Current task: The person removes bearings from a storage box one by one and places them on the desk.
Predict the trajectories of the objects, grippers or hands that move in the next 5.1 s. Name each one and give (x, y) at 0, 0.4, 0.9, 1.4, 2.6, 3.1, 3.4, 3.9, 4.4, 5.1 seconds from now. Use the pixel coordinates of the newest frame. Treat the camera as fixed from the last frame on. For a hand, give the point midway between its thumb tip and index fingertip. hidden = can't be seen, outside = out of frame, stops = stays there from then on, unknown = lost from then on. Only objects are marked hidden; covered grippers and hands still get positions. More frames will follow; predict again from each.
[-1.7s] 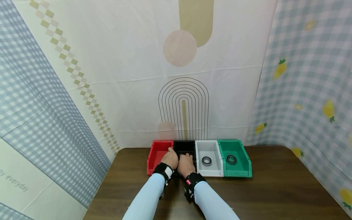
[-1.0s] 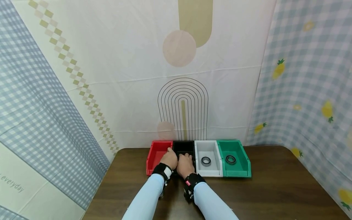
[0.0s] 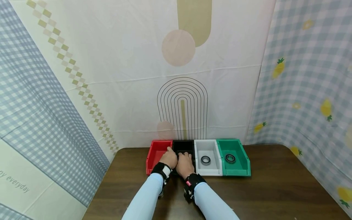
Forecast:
black and silver ball bearing: hidden hidden hidden hidden (181, 166) (182, 169) (181, 170) (181, 171) (181, 172) (180, 181)
right hand: (179, 159) (179, 160) (178, 159) (179, 160) (179, 162) (180, 167) (179, 168) (180, 171) (179, 172) (178, 180)

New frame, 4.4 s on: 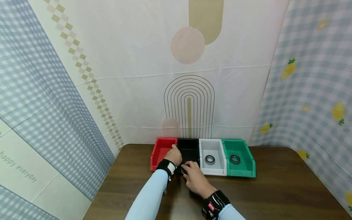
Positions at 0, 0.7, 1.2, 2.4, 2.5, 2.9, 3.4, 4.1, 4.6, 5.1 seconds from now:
black and silver ball bearing: (185, 170) (184, 178) (183, 186) (183, 192) stops
right hand: (183, 170) (182, 178) (181, 187) (182, 193) stops

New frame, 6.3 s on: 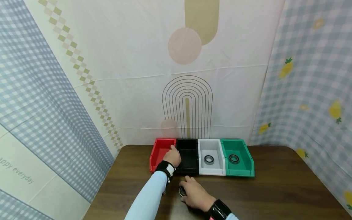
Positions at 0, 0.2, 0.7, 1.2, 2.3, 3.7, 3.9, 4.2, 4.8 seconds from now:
left hand: (176, 148) (176, 148) (176, 148) (176, 148) (176, 148) (178, 150) (179, 150) (184, 152) (187, 164)
right hand: (181, 193) (181, 193) (181, 193) (181, 193) (180, 193) (180, 190) (183, 186) (191, 181) (206, 174)

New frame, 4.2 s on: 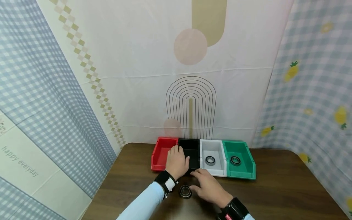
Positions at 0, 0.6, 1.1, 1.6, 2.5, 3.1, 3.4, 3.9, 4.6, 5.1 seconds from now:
left hand: (185, 152) (188, 164) (190, 167) (190, 168) (199, 160) (203, 154) stops
right hand: (191, 181) (206, 174) (210, 175) (210, 176) stops

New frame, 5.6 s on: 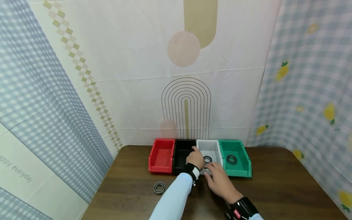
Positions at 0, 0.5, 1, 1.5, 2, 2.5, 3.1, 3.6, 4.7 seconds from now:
right hand: (205, 170) (207, 166) (205, 163) (204, 160) (204, 159) stops

